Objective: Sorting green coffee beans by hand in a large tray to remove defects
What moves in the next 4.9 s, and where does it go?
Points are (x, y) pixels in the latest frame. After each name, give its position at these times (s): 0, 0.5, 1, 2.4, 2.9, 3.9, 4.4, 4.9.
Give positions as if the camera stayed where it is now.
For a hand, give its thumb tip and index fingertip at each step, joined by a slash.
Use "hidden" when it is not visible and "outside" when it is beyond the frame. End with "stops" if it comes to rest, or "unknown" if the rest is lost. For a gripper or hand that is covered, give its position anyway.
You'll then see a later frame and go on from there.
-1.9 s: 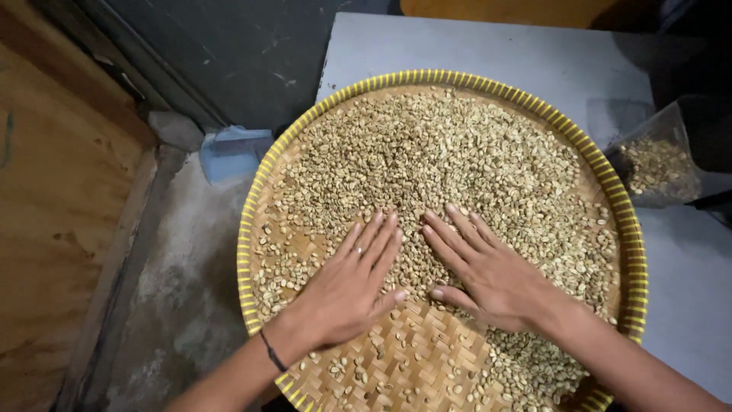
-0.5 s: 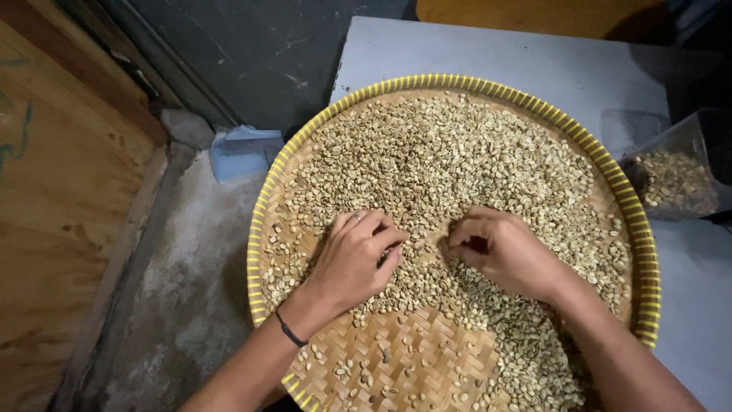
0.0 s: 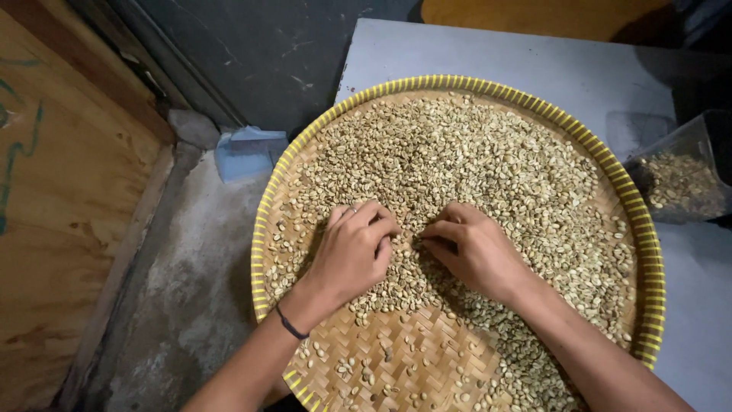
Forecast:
left hand: (388, 238)/(399, 240) (414, 248)/(419, 244) (402, 241)/(402, 236) (387, 239)/(392, 235) (403, 252)/(401, 250) (395, 248)/(393, 246) (389, 223)/(383, 220) (369, 253)/(383, 257)
right hand: (435, 253)/(428, 243) (459, 243)/(462, 240) (442, 251)/(429, 244) (450, 234)/(447, 239) (485, 209)/(476, 211) (459, 222)/(446, 223) (436, 257)/(432, 253) (420, 272)/(413, 267)

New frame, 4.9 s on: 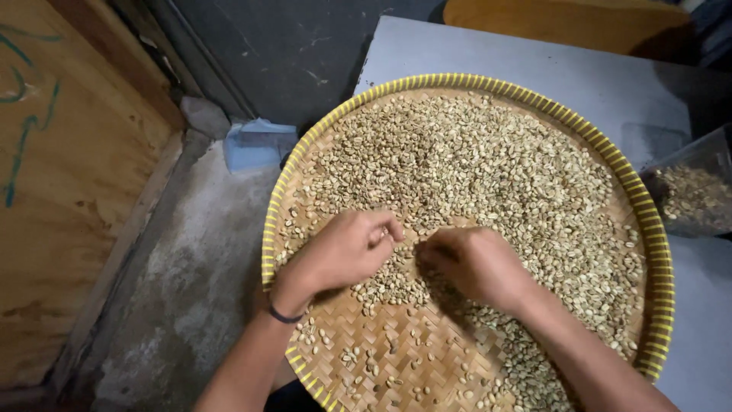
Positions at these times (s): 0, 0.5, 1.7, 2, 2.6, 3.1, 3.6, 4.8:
left hand: (384, 243)/(397, 248) (397, 263)/(403, 260) (421, 213)/(420, 220) (409, 181)/(418, 190) (432, 199)/(439, 201) (406, 163)/(420, 180) (421, 188)/(430, 191) (439, 174)/(444, 183)
right hand: (432, 267)/(424, 261) (442, 251)/(427, 244) (473, 223)/(464, 212) (449, 225)/(442, 220) (467, 221)/(464, 213) (455, 230)/(444, 219) (509, 203)/(492, 213) (501, 192)/(485, 197)

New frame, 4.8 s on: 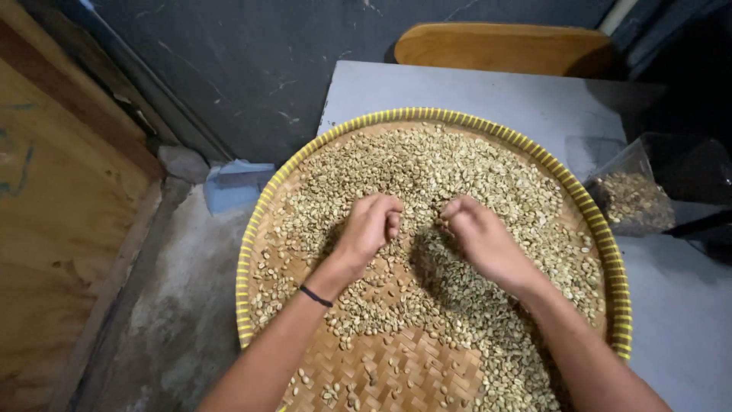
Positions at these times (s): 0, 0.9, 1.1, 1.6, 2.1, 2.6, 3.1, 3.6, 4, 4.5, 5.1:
handful of defective coffee beans: hidden (398, 239) (401, 236) (408, 245) (415, 254) (422, 265) (411, 261) (416, 253) (420, 247) (424, 244) hidden
left hand: (397, 203)/(403, 211) (401, 245)/(402, 244) (401, 246)/(409, 242) (415, 252)/(417, 250) (408, 250)/(405, 252) (430, 281)/(436, 280) (420, 271)/(428, 271) (422, 272)/(420, 276) (422, 255)/(430, 256) (430, 252)/(439, 248) (430, 250)/(438, 252)
right hand: (454, 215)/(442, 220) (456, 248)/(440, 242) (439, 244)/(429, 236) (449, 246)/(437, 238) (449, 253)/(441, 254) (455, 261)/(446, 260) (458, 273)/(446, 267) (478, 250)/(469, 260) (469, 253)/(463, 251) (471, 254)/(476, 248) (459, 255)/(453, 254)

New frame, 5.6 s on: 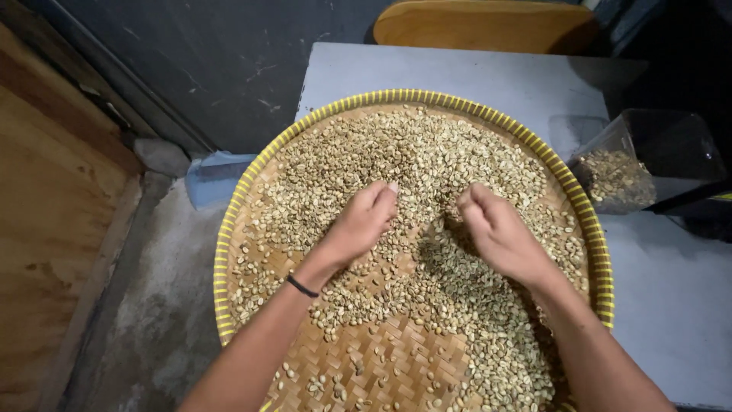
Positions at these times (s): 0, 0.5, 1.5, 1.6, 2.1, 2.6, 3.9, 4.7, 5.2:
handful of defective coffee beans: hidden (396, 222) hidden hidden hidden hidden (352, 201) (372, 216) (384, 225)
left hand: (390, 197)/(399, 209) (408, 231)/(416, 232) (371, 184)/(378, 191) (381, 196)/(386, 203) (388, 229)/(388, 234) (364, 193)/(379, 200) (354, 180)/(360, 187) (376, 247)/(383, 246) (389, 233)/(398, 229)
right hand: (467, 204)/(455, 214) (445, 236)/(434, 238) (433, 233)/(431, 234) (443, 218)/(427, 226) (419, 229)/(412, 222) (413, 199)/(409, 190) (424, 218)/(418, 210) (434, 219)/(435, 221) (441, 251)/(432, 246)

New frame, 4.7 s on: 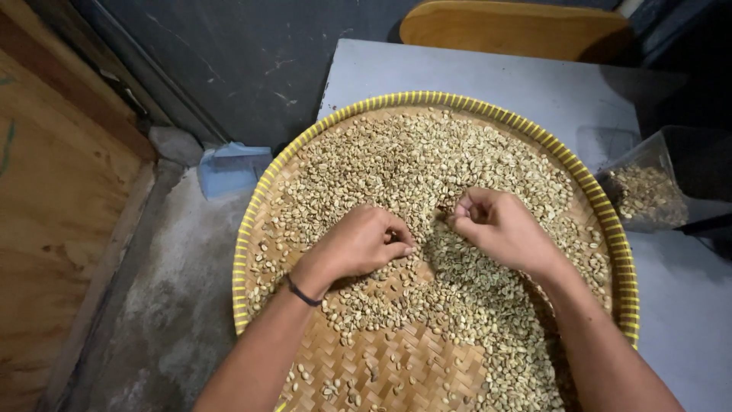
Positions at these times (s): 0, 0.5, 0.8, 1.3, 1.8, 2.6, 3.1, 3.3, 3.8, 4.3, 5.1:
handful of defective coffee beans: (397, 221) (409, 231) hidden hidden hidden hidden hidden hidden hidden hidden hidden
left hand: (400, 254)/(407, 252) (414, 240)/(422, 236) (443, 262)/(453, 256) (425, 254)/(428, 255) (421, 253)/(432, 245) (422, 229)/(413, 239) (430, 224)/(430, 244) (438, 261)/(440, 272) (432, 271)/(433, 277) (429, 251)/(432, 251) (450, 277)/(458, 276)
right hand: (461, 228)/(461, 231) (466, 262)/(456, 255) (490, 229)/(483, 236) (483, 239)/(468, 250) (462, 262)/(462, 265) (460, 264)/(453, 265) (487, 224)/(469, 234) (513, 198)/(508, 206) (474, 248)/(477, 264) (464, 265)/(463, 263) (493, 230)/(493, 223)

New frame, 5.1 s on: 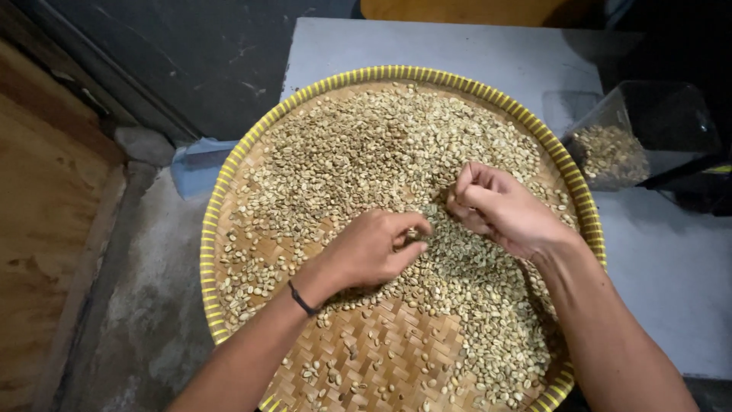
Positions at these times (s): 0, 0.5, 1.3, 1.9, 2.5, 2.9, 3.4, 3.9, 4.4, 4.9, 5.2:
handful of defective coffee beans: hidden (402, 232) (387, 229) (374, 226) hidden hidden hidden hidden hidden hidden hidden
left hand: (417, 251)/(425, 249) (415, 235)/(421, 236) (397, 225)/(389, 230) (394, 244)/(393, 255) (386, 249)/(389, 250) (368, 191)/(370, 205) (342, 233)/(350, 251) (338, 263)/(348, 260) (352, 260)/(346, 262) (453, 248)/(450, 236) (571, 293)/(539, 216)
right hand: (456, 200)/(456, 193) (484, 267)/(475, 264) (465, 214)/(469, 221) (412, 250)/(412, 242) (417, 257)/(409, 257) (408, 259)/(410, 260) (376, 295)/(383, 286) (390, 266)/(388, 271) (415, 237)/(408, 226) (416, 229)/(399, 240) (467, 210)/(445, 232)

